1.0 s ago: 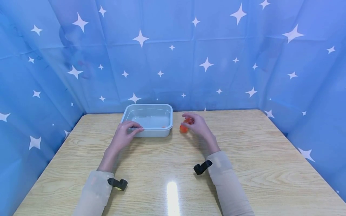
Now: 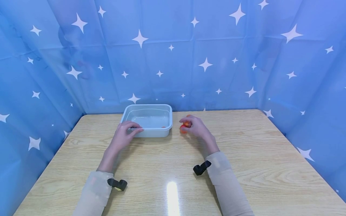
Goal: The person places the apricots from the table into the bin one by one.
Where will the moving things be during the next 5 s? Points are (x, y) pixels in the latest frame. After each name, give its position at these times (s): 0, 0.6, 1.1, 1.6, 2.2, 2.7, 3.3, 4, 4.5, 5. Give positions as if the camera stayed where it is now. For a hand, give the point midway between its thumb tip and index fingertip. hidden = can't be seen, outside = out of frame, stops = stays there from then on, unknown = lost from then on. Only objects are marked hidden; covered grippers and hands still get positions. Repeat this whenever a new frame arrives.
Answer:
red-orange apricot: (183, 129) (182, 128) (182, 127) (182, 121) (183, 113) (180, 109) (172, 108) (163, 116) (159, 124) (145, 126)
right hand: (185, 126) (184, 128) (184, 126) (185, 119) (186, 113) (184, 108) (176, 108) (167, 116) (166, 119) (166, 119)

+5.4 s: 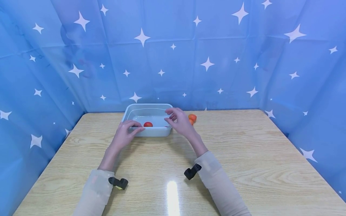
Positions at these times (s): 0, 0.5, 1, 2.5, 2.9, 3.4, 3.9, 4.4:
yellow-orange apricot: (191, 122) (191, 122) (191, 122) (191, 122) (187, 124) (186, 124) (185, 123) (185, 119)
right hand: (169, 116) (173, 113) (179, 110) (186, 118) (187, 120) (188, 122) (188, 121) (187, 117)

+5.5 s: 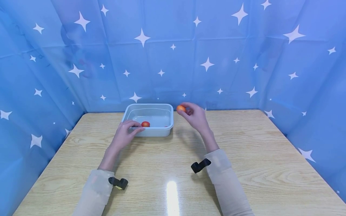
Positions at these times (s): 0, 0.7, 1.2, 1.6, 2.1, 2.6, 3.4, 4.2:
yellow-orange apricot: (181, 109) (172, 108) (166, 113) (163, 117) (162, 120) (151, 126) hidden hidden
right hand: (183, 109) (175, 108) (168, 113) (165, 117) (164, 120) (163, 120) (164, 115) (174, 108)

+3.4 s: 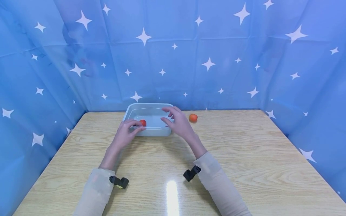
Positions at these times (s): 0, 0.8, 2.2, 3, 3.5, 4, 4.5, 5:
right hand: (166, 114) (175, 108) (190, 110) (191, 115) (193, 118) stops

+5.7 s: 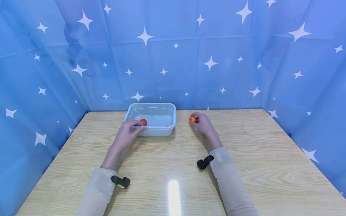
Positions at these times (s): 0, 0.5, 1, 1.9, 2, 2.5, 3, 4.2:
orange-red apricot: (193, 120) (194, 116) (194, 112) (191, 106) (190, 107) (187, 105) (180, 107) (166, 117)
right hand: (195, 119) (196, 116) (196, 112) (193, 106) (192, 106) (189, 105) (182, 107) (168, 118)

